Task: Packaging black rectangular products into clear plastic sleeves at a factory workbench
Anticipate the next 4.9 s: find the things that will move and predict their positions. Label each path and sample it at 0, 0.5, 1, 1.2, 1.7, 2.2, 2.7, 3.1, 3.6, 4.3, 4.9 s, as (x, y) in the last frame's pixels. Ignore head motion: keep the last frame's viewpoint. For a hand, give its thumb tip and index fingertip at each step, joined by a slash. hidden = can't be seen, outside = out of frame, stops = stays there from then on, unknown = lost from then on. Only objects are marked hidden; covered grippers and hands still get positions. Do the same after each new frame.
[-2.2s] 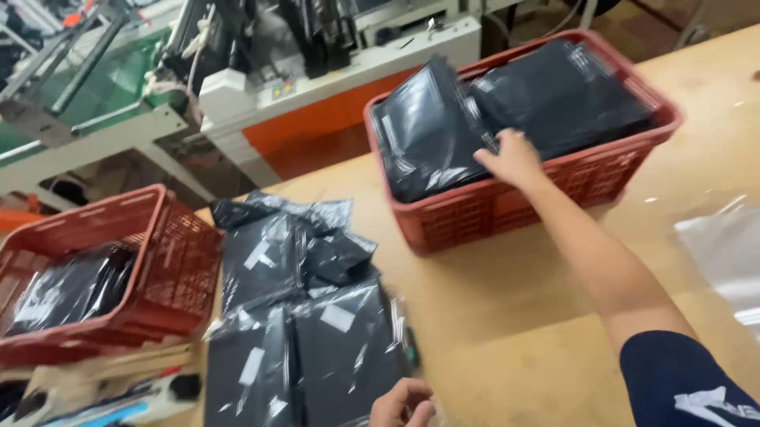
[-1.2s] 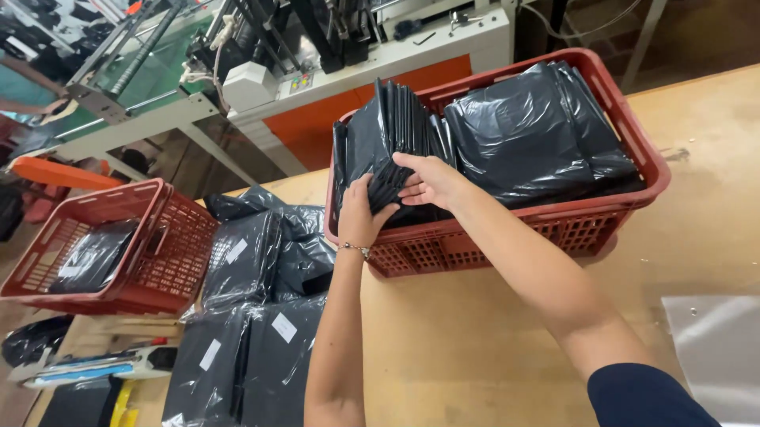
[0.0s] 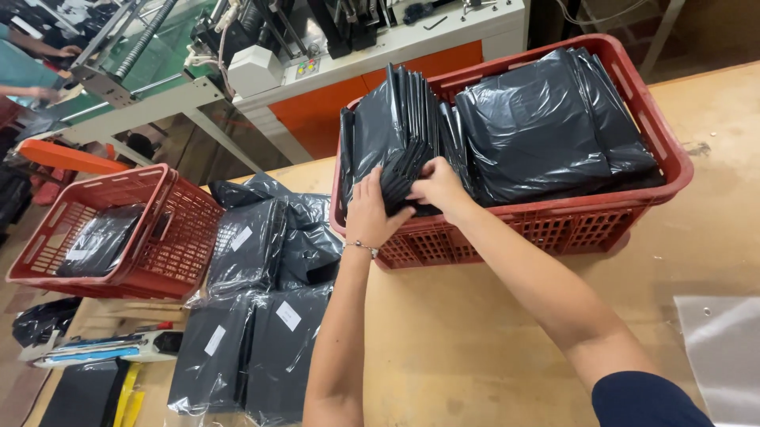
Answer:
stack of black plastic bags: (392, 133) (389, 138) (412, 360) (434, 374) (457, 370) (460, 365) (460, 366) (462, 375) (461, 373) outside outside
clear plastic sleeve: (722, 358) (722, 358) (722, 358) (722, 358) (722, 358) (722, 358) (722, 358) (722, 358) (722, 358) (722, 358) outside
left hand: (409, 209)/(379, 169) (400, 170)/(384, 139) outside outside outside outside outside outside outside/(401, 420) outside outside
right hand: (412, 191)/(419, 173) (447, 139)/(410, 147) (481, 247)/(452, 230) (492, 298)/(480, 286) outside/(532, 420) outside outside outside outside outside outside

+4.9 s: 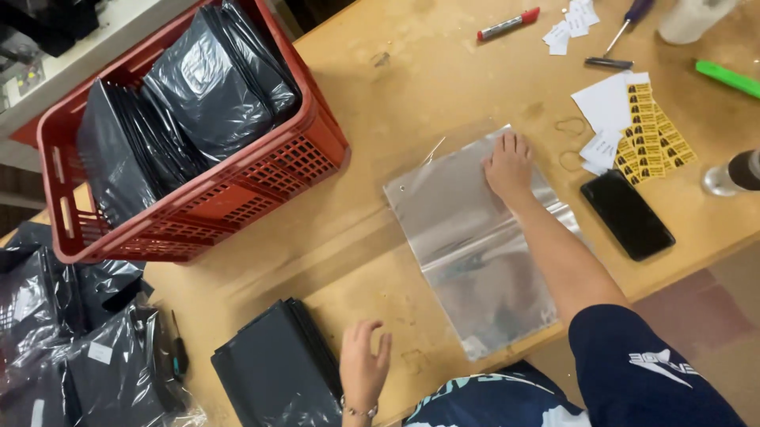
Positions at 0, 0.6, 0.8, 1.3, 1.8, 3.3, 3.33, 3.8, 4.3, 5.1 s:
clear plastic sleeve: (487, 243) (489, 243) (495, 240) (494, 241) (497, 244) (246, 285) (247, 286) (255, 273) (287, 274) (296, 300)
left hand: (386, 334)/(380, 326) (411, 224)/(407, 221) (411, 196)/(411, 207) (410, 206)/(411, 206) (411, 213)/(415, 216) (107, 381)/(112, 360) (87, 390)/(97, 353) (279, 388)/(237, 378) (255, 397)/(258, 397) (249, 407)/(243, 410)
right hand: (486, 159)/(499, 136) (485, 163)/(487, 161) (458, 235)/(459, 229) (412, 190)/(401, 184) (406, 199)/(405, 190) (288, 307)/(294, 305) (280, 319)/(285, 316) (252, 330)/(248, 339) (319, 325)/(326, 315) (295, 370)/(300, 372)

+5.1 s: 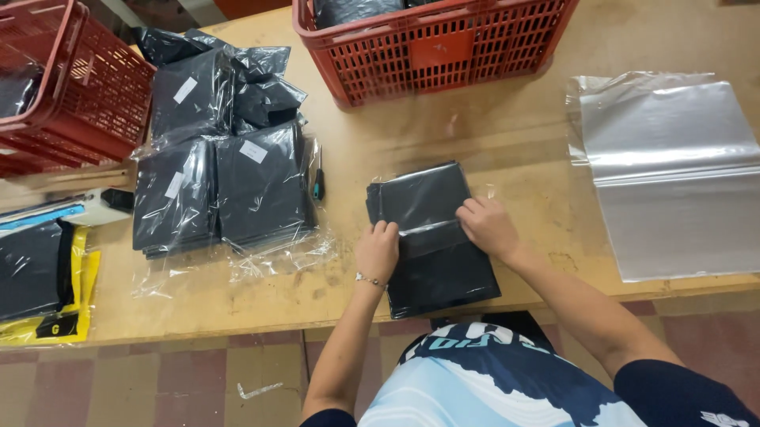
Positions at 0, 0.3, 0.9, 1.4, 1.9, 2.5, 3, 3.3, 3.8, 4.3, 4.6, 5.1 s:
clear plastic sleeve: (425, 184) (420, 182) (398, 132) (408, 150) (402, 157) (398, 140) (403, 148) (403, 142) (406, 137) (408, 143) (415, 153) (411, 166)
left hand: (395, 236)/(393, 235) (369, 229)/(370, 229) (342, 168)/(339, 167) (363, 204)/(362, 205) (371, 212)/(369, 216) (368, 213)/(370, 211) (369, 218)/(369, 220) (372, 215)/(372, 214) (372, 195)/(370, 201) (379, 194)/(371, 211) (368, 221)/(366, 222) (370, 232)/(365, 231)
right hand: (458, 216)/(464, 218) (495, 190)/(498, 187) (458, 104)/(466, 96) (461, 173)/(458, 167) (451, 184)/(449, 183) (462, 163)/(465, 158) (454, 182)/(453, 177) (471, 190)/(465, 184) (475, 167)/(473, 167) (451, 172)/(471, 172) (468, 172)/(478, 178) (471, 192)/(459, 178)

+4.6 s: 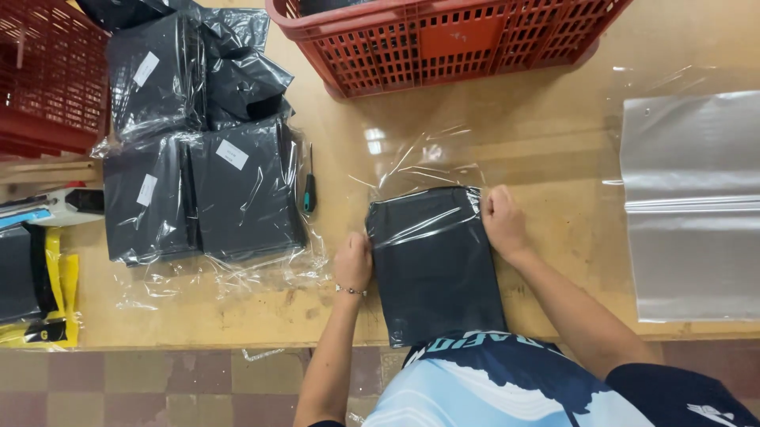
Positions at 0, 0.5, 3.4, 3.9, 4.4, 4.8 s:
stack of black plastic bags: (435, 266) (434, 270) (477, 199) stops
clear plastic sleeve: (422, 172) (416, 183) (474, 214) (474, 214) (474, 214) (489, 212)
small white paper label: hidden hidden outside outside outside (618, 329)
right hand: (482, 195)/(493, 205) (483, 217)/(470, 198) outside outside outside (635, 319)/(594, 309)

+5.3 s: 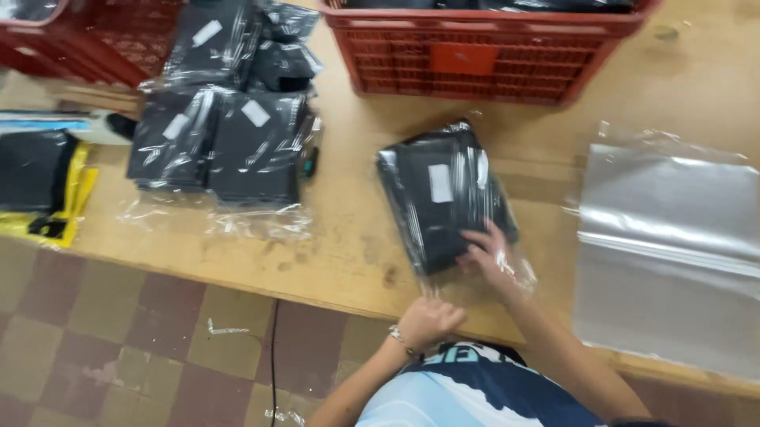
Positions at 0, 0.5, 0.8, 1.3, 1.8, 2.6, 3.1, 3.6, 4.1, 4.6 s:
stack of black plastic bags: (444, 198) (437, 199) (439, 202) (336, 179) (268, 39) (277, 52) stops
clear plastic sleeve: (451, 213) (446, 213) (446, 216) (339, 195) (270, 49) (275, 59) stops
small white paper label: (441, 183) (432, 187) (431, 187) (332, 153) (266, 30) (277, 35) stops
clear plastic sleeve: (671, 255) (671, 255) (671, 255) (671, 255) (671, 255) (671, 255) (635, 261) (656, 264) (664, 260) (670, 251)
left hand: (456, 314)/(453, 320) (404, 250)/(383, 234) (407, 237)/(407, 241) (275, 213)/(270, 193) (194, 241)/(188, 228) (346, 255)/(351, 248) (524, 290)/(522, 289) (600, 195)/(605, 165) (583, 184)/(593, 164) (583, 175)/(588, 167)
right hand: (470, 245)/(487, 219) (515, 218)/(510, 220) (472, 196)/(473, 207) (374, 204)/(374, 205) (281, 58)/(289, 45) (515, 215)/(513, 207) (685, 195)/(710, 189) (715, 187)/(721, 184) (697, 183)/(700, 186) (628, 171)/(625, 169)

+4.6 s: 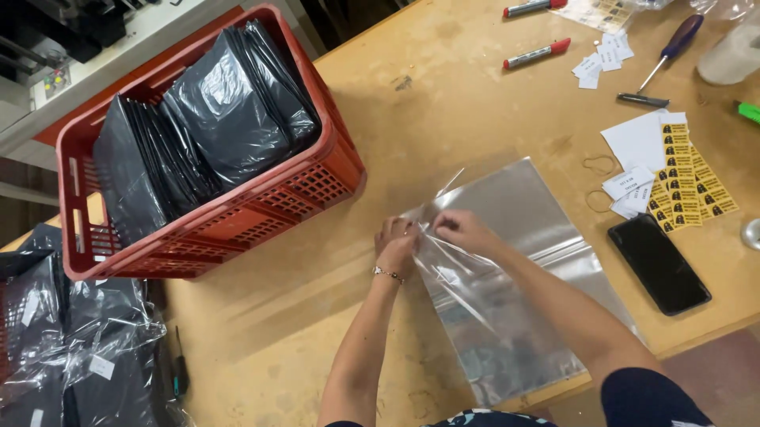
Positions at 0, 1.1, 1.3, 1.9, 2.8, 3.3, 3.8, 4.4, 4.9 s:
clear plastic sleeve: (513, 279) (457, 316) (367, 365) outside outside (207, 412) (242, 393) outside outside
stack of black plastic bags: (133, 170) (133, 170) (133, 170) (133, 170) (133, 170) (117, 184) (112, 182) (62, 224) (123, 370)
left hand: (416, 240)/(415, 231) (384, 263)/(384, 258) (307, 316)/(307, 316) (239, 387)/(239, 385) (234, 401)/(182, 402) outside outside outside outside
right hand: (436, 231)/(433, 229) (408, 229)/(418, 225) (439, 306)/(431, 268) (332, 372)/(330, 364) (190, 278)/(191, 277) (107, 230)/(156, 190) (82, 199)/(131, 177) (4, 222)/(27, 186) (62, 381)/(67, 354)

